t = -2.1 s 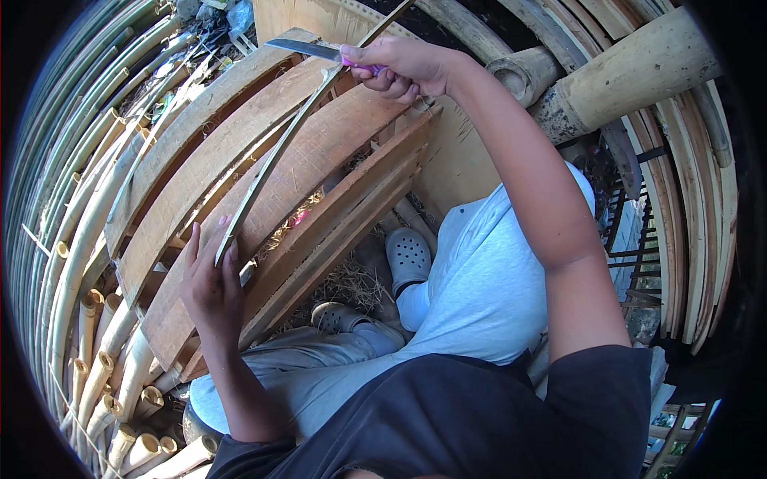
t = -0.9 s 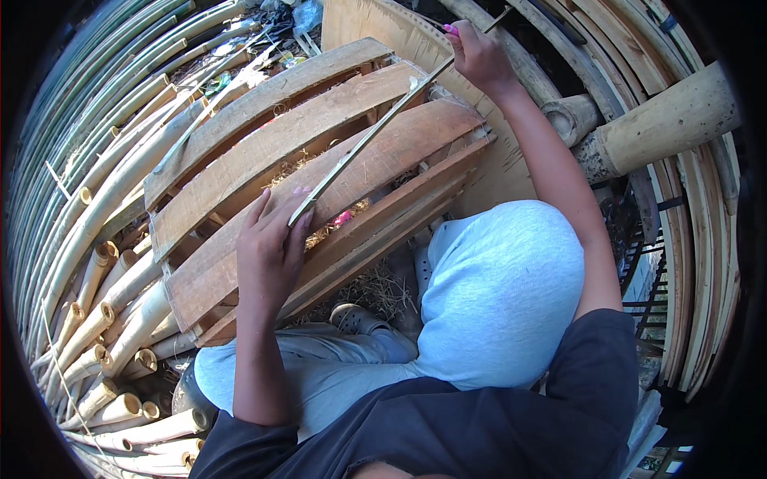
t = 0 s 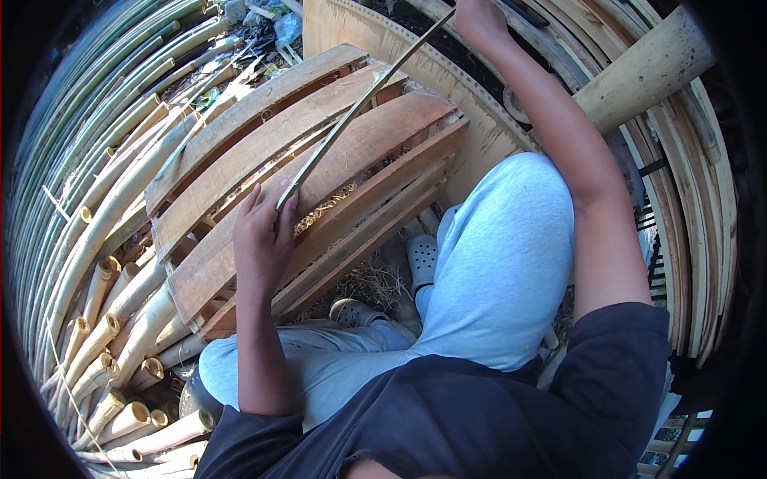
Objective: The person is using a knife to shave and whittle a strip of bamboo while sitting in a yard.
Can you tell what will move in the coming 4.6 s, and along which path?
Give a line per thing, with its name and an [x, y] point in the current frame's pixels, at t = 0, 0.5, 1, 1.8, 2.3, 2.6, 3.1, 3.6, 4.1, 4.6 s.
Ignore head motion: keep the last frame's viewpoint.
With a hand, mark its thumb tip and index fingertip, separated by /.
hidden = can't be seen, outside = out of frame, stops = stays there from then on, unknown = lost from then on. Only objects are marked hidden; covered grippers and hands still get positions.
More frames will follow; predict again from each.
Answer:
knife with pink handle: [414, 1] [420, 3] [359, 9] [431, 11] outside [467, 37] [503, 41] [371, 24] [370, 89] [374, 93]
thin bamboo strip: [357, 107] [360, 104] [346, 113] [355, 107] [358, 102] [351, 106] [350, 105] [353, 107] [365, 115] [375, 110]
left hand: [294, 197]/[294, 177] [288, 195]/[288, 189] [291, 192]/[290, 179] [297, 187]/[296, 179] [297, 187]/[295, 183] [298, 185]/[298, 183] [302, 179]/[300, 187] [294, 187]/[295, 178] [310, 204]/[310, 189] [313, 216]/[314, 193]
right hand: [456, 1]/[466, 3] [423, 9]/[434, 12] outside [453, 17]/[453, 15] [483, 5]/[478, 3] [474, 36]/[475, 37] [509, 40]/[510, 45] [391, 31]/[401, 25] [380, 92]/[399, 108] [386, 88]/[410, 116]

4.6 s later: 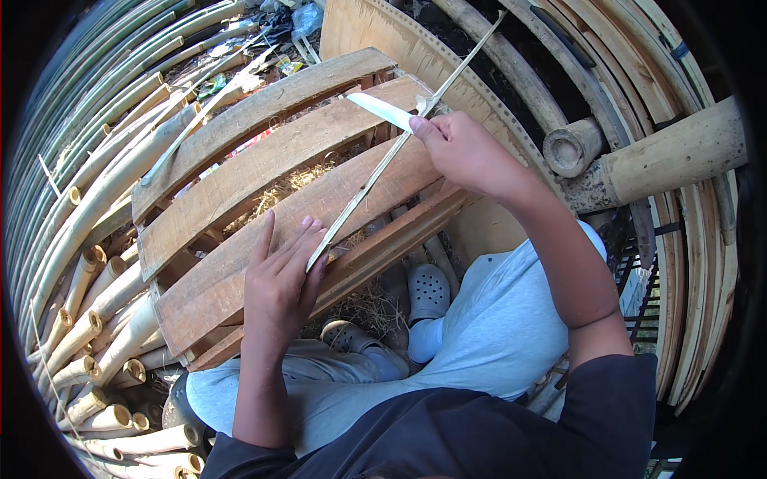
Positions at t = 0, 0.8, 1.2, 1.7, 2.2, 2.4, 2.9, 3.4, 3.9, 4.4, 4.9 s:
knife with pink handle: [400, 119] [391, 137] [408, 123] [394, 141] [417, 112] [414, 114] [413, 104] [400, 116] [390, 138] [393, 130] [388, 137]
thin bamboo strip: [400, 141] [402, 145] [402, 148] [395, 158] [396, 153] [395, 151] [396, 147] [396, 144] [396, 151] [394, 151] [390, 157]
right hand: [415, 116]/[437, 151] [403, 145]/[422, 183] [421, 127]/[437, 165] [414, 135]/[434, 177] [423, 119]/[430, 159] [423, 120]/[430, 158] [427, 110]/[433, 154] [408, 129]/[422, 174] [400, 144]/[419, 185] [406, 133]/[418, 174] [400, 145]/[413, 182]

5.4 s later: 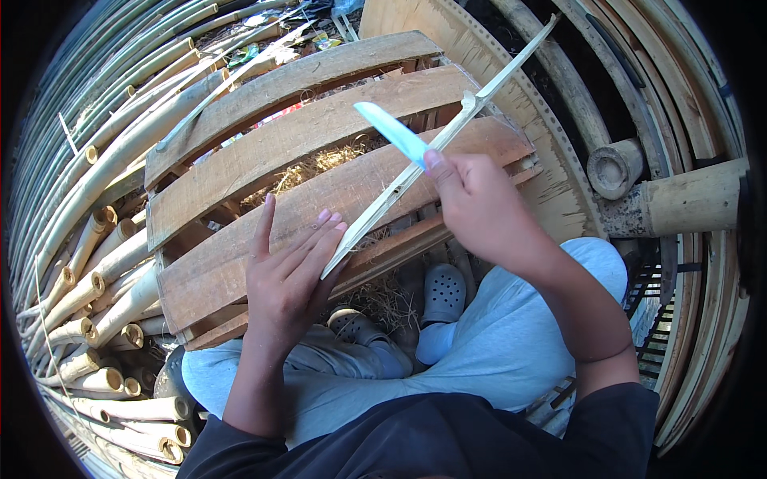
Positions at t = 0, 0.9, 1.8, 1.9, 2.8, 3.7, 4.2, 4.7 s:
knife with pink handle: [412, 146] [370, 197] [399, 145] [375, 170] [407, 139] [433, 114] [428, 113] [436, 66]
thin bamboo strip: [436, 146] [435, 142] [429, 140] [429, 140] [429, 137] [433, 141] [431, 141] [419, 125]
left hand: [339, 256]/[341, 227] [337, 249]/[343, 227] [332, 249]/[341, 222] [334, 248]/[342, 222] [334, 253]/[340, 226] [331, 252]/[342, 225] [331, 254]/[340, 226] [321, 223]/[318, 202]
right hand: [434, 153]/[440, 199] [391, 202]/[407, 241] [412, 153]/[424, 198] [398, 170]/[413, 214] [423, 147]/[441, 186] [441, 128]/[456, 166] [443, 122]/[458, 153] [430, 67]/[445, 84]

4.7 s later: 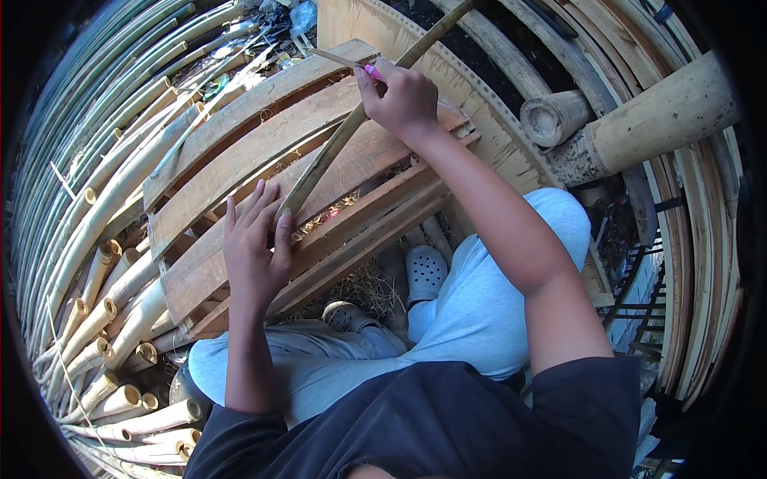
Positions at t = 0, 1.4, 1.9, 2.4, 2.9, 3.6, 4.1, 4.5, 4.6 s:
knife with pink handle: [363, 68] [366, 60] [364, 66] [376, 86] [352, 113] [372, 84] [378, 79] [385, 81] [380, 86]
thin bamboo strip: [354, 121] [358, 113] [362, 107] [371, 106] [359, 122] [375, 103] [378, 97] [381, 101] [377, 104]
left hand: [285, 214]/[282, 199] [321, 199]/[296, 156] [324, 193]/[310, 165] [305, 205]/[304, 192] [296, 257]/[301, 222] [315, 241]/[324, 197] [318, 217]/[326, 178] [325, 217]/[332, 177] [325, 217]/[331, 181]
right hand: [357, 71]/[375, 82] [361, 68]/[380, 77] [361, 69]/[379, 64] [396, 90]/[397, 92] [376, 111]/[372, 105] [393, 81]/[386, 75] [403, 73]/[399, 71] [394, 85]/[402, 89] [392, 90]/[406, 97]

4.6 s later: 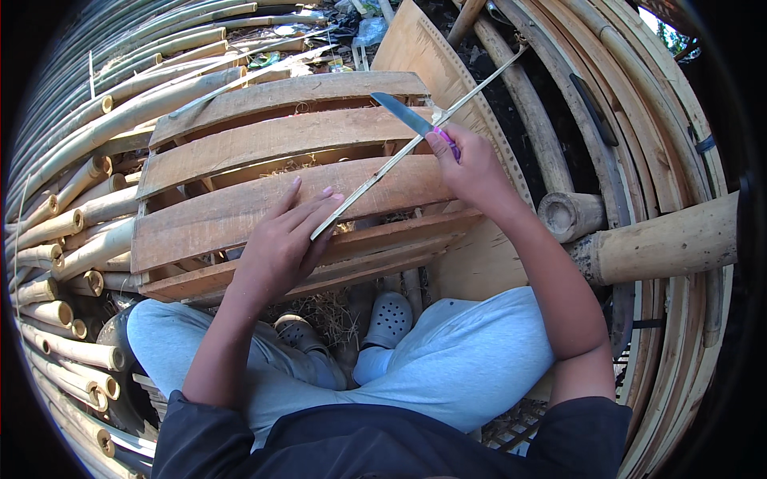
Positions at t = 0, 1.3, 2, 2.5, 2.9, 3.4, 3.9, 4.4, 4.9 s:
knife with pink handle: [422, 126] [377, 171] [404, 139] [405, 134] [389, 161] [420, 141] [431, 132] [388, 160] [363, 186]
thin bamboo strip: [415, 143] [411, 154] [400, 155] [402, 151] [408, 159] [409, 165] [407, 166] [405, 160] [412, 156]
left hand: [320, 231]/[341, 198] [330, 242]/[346, 210] [331, 237]/[337, 206] [323, 233]/[338, 209] [330, 241]/[343, 210] [329, 245]/[341, 212] [323, 252]/[339, 220] [324, 247]/[338, 215] [326, 244]/[339, 216]
right hand: [432, 134]/[441, 146] [390, 170]/[408, 198] [405, 155]/[416, 176] [410, 147]/[421, 168] [403, 165]/[422, 188] [434, 141]/[445, 169] [444, 130]/[450, 161] [406, 156]/[421, 184] [382, 185]/[399, 211]

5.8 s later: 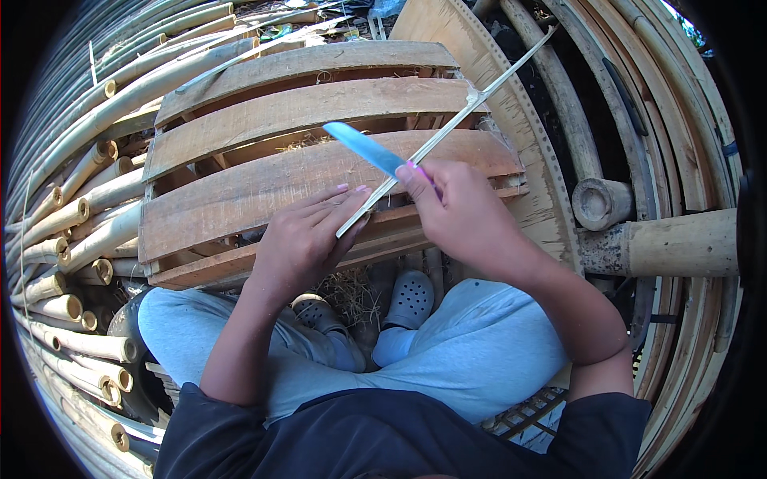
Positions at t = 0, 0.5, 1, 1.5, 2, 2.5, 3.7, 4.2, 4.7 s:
knife with pink handle: [387, 160] [372, 179] [415, 131] [435, 112] [435, 113] [443, 116] [412, 137] [449, 127] [451, 128]
thin bamboo strip: [440, 134] [444, 128] [448, 121] [457, 108] [465, 110] [467, 115] [466, 114] [473, 121] [471, 122]
right hand: [408, 161]/[423, 190] [390, 180]/[409, 206] [387, 161]/[418, 188] [429, 130]/[446, 156] [449, 123]/[461, 159] [447, 131]/[457, 170] [417, 159]/[427, 196] [468, 139]/[479, 175] [463, 131]/[477, 178]

